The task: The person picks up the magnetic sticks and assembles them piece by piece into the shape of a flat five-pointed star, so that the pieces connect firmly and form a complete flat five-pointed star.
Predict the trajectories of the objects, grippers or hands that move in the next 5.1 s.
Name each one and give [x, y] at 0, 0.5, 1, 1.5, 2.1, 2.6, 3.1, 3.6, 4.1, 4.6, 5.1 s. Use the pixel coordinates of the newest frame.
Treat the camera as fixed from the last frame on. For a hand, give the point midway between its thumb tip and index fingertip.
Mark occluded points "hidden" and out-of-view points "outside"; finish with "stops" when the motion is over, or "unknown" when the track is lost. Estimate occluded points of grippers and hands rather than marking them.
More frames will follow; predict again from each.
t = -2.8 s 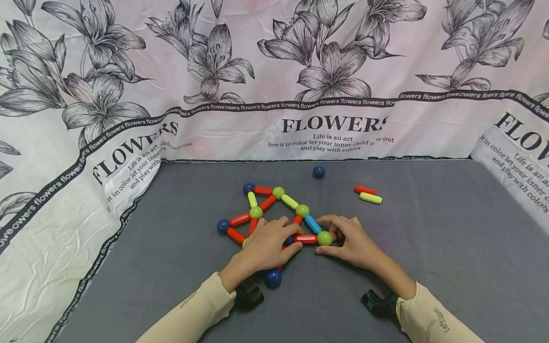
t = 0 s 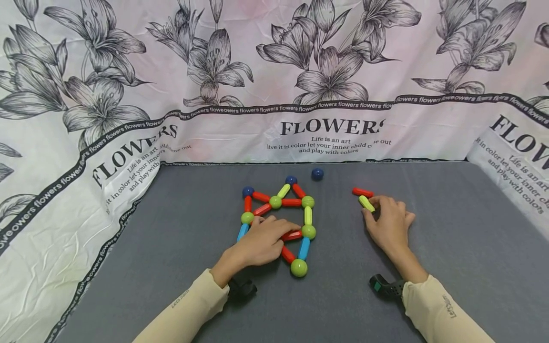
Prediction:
yellow-green magnetic stick: [367, 204] [364, 206] [355, 209] [350, 212] [329, 221] [330, 221] [329, 222] [329, 222] [329, 222] [325, 217] [320, 213]
red magnetic stick: [363, 192] [363, 192] [363, 192] [363, 192] [363, 192] [363, 192] [363, 192] [361, 193] [360, 192] [359, 206] [359, 209]
left hand: [295, 234] [302, 241] [301, 240] [302, 240] [307, 245] [307, 245] [307, 245] [306, 245] [306, 246] [304, 241] [302, 238]
right hand: [370, 204] [366, 206] [356, 209] [350, 212] [331, 221] [331, 222] [359, 204] [362, 200] [358, 204] [364, 210] [358, 208]

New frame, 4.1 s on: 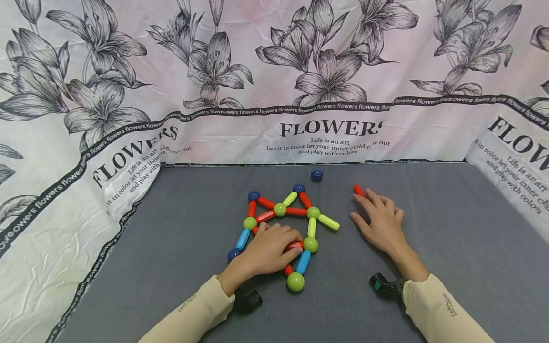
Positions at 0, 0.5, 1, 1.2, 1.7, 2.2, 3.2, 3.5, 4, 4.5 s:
yellow-green magnetic stick: [329, 222] [324, 217] [320, 214] stops
red magnetic stick: [359, 192] [359, 207] [358, 210] [349, 214] [329, 227] [321, 231] stops
right hand: [357, 205] [363, 210] [358, 209] [350, 213] [329, 228] [323, 230] [330, 222] [330, 220] [328, 223] [327, 226]

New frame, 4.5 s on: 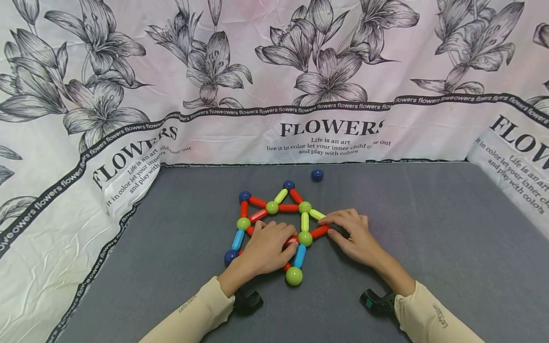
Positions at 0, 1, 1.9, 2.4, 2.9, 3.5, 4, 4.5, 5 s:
yellow-green magnetic stick: [317, 215] [313, 217] [313, 217] [313, 217] [313, 217] [313, 217] [313, 217] [313, 217] [305, 223]
red magnetic stick: [320, 232] [313, 232] [313, 232] [313, 232] [313, 232] [313, 232] [313, 232] [313, 232] [304, 238]
dark blue magnetic ball: [317, 175] [317, 175] [317, 175] [316, 176] [322, 190] [332, 213] [330, 222] [328, 227] [321, 234]
left hand: [301, 240] [300, 240] [297, 241] [290, 241] [288, 240] [289, 239] [293, 231] [306, 235] [305, 241]
right hand: [327, 226] [333, 214] [333, 198] [322, 175] [321, 188] [332, 213] [331, 221] [329, 227] [323, 234]

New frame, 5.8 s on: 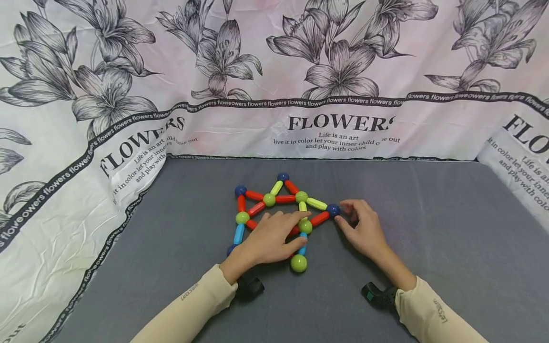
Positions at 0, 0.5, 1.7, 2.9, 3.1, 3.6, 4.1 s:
magnetic stick-and-ball star frame: [278, 216] [279, 215] [305, 212] [301, 225] stops
yellow-green magnetic stick: [317, 204] [316, 201] [298, 179] [289, 191] stops
red magnetic stick: [320, 218] [321, 214] [314, 181] [305, 191] stops
dark blue magnetic ball: [334, 211] [333, 207] [307, 171] [297, 179] stops
left hand: [313, 227] [303, 223] [291, 217] stops
right hand: [340, 213] [305, 247] [332, 218] [326, 229] [326, 229] [327, 227] [336, 227]

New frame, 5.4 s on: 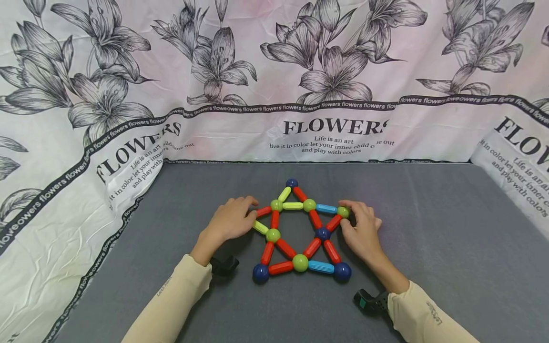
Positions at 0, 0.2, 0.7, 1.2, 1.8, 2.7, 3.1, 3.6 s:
red magnetic stick: [299, 194] [300, 195] [301, 195] [309, 201] stops
dark blue magnetic ball: [292, 183] [292, 183] [292, 184] [302, 189] [302, 188] [301, 189] stops
left hand: [263, 208] [257, 214] [273, 215] [291, 234] [292, 241] [278, 229] [262, 223] [260, 223]
right hand: [345, 211] [345, 211] [330, 215] [326, 213] [321, 216] [346, 206] [340, 217] [341, 212]

